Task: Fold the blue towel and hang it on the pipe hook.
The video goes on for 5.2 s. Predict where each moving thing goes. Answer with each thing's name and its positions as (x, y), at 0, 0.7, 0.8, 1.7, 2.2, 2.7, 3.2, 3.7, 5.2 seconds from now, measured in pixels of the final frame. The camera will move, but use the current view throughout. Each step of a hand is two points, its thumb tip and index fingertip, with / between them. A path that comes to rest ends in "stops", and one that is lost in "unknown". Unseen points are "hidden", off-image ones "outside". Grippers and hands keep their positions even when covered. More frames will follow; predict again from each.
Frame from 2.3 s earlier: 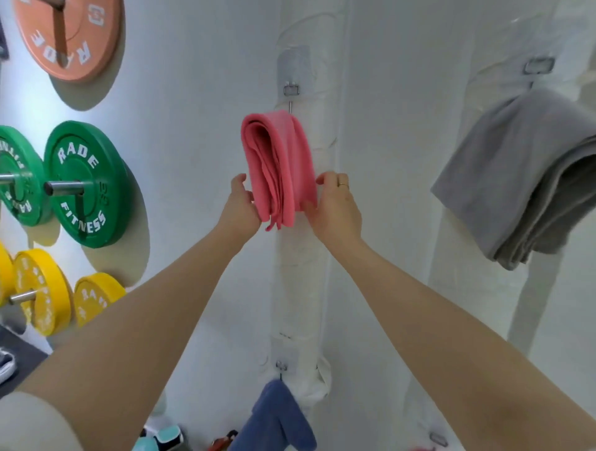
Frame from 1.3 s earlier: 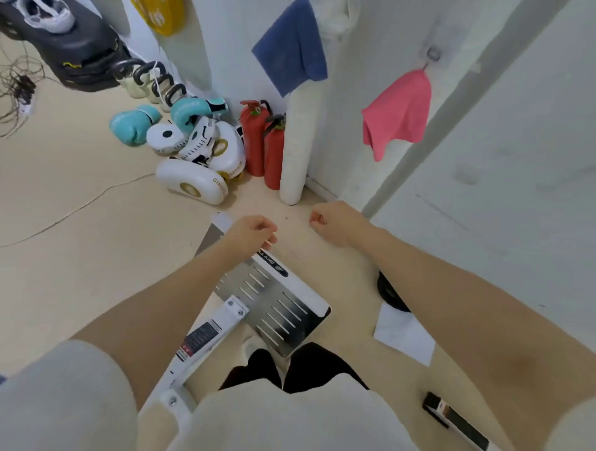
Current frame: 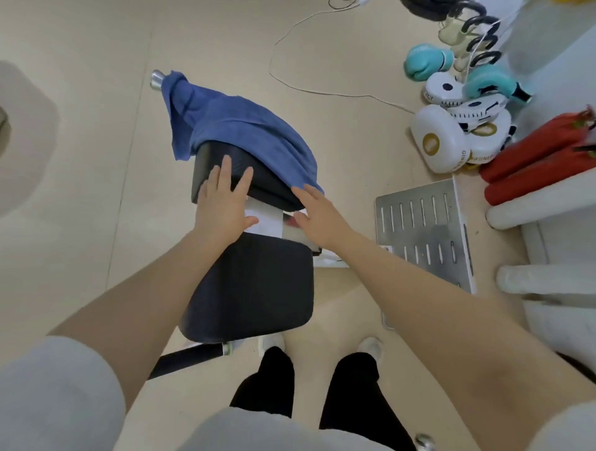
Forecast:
blue towel: (244, 128) (220, 112) (232, 123) outside outside outside outside outside outside
left hand: (255, 215)/(246, 166) (260, 207)/(248, 158) (259, 208)/(246, 158) (556, 361)/(557, 364) outside outside outside outside outside
right hand: (297, 210)/(293, 185) (282, 163)/(281, 162) (294, 172)/(294, 167) (530, 360)/(525, 363) outside outside outside outside outside

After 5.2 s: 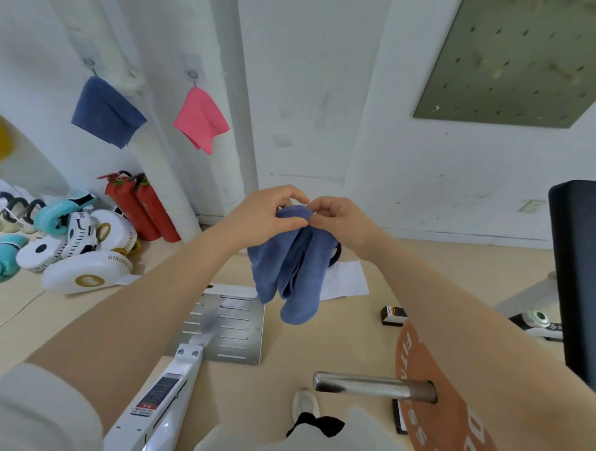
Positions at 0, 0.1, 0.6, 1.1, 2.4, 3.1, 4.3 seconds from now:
blue towel: (293, 262) (302, 253) (330, 239) (339, 228) (272, 238) (192, 227) (190, 248)
left hand: (305, 219)/(310, 203) (302, 209)/(303, 203) (311, 177)/(322, 180) (328, 180)/(337, 181) (257, 178)/(269, 180) (222, 199)/(214, 196) (181, 219)/(152, 215)
right hand: (307, 218)/(301, 220) (318, 206)/(314, 208) (364, 205)/(366, 204) (354, 202)/(351, 202) (273, 200)/(271, 197) (226, 203)/(236, 205) (272, 225)/(283, 234)

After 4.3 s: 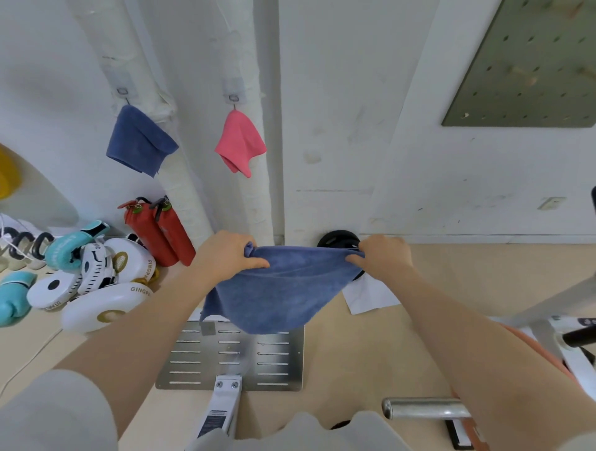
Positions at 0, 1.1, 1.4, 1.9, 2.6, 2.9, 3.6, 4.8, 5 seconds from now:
blue towel: (277, 286) (352, 239) (357, 239) (332, 237) (310, 268) (300, 264) (314, 252) (312, 254) (310, 258)
left hand: (265, 256)/(239, 256) (293, 200)/(305, 204) (283, 206)/(285, 209) (301, 205)/(307, 208) (308, 210)/(321, 216) (296, 208)/(310, 217) (310, 204)/(322, 202) (283, 213)/(300, 210) (288, 200)/(301, 202)
right hand: (355, 253)/(371, 263) (412, 191)/(420, 199) (418, 191)/(421, 198) (367, 232)/(364, 231) (301, 211)/(310, 214) (293, 210)/(299, 213) (322, 218)/(340, 216) (337, 199)/(339, 188) (356, 203)/(322, 219)

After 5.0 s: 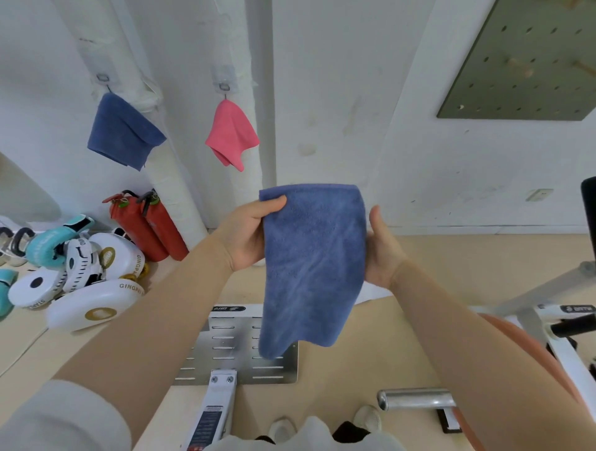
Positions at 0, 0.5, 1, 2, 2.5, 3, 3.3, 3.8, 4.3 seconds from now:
blue towel: (311, 260) (301, 255) (287, 273) (312, 229) (308, 203) (331, 163) (352, 135) (335, 101) (270, 54)
left hand: (287, 201)/(301, 202) (232, 207)/(288, 230) (268, 240)/(278, 248) (278, 196)/(284, 194) (285, 170)/(289, 162) (323, 158)/(320, 125) (346, 124)/(349, 90) (327, 91)/(321, 56) (261, 46)/(251, 5)
right hand: (358, 203)/(322, 219) (345, 205)/(313, 211) (318, 251)/(309, 241) (356, 196)/(356, 201) (354, 173)/(339, 169) (367, 163)/(369, 143) (340, 64)/(334, 86) (358, 58)/(355, 81) (292, 20)/(282, 26)

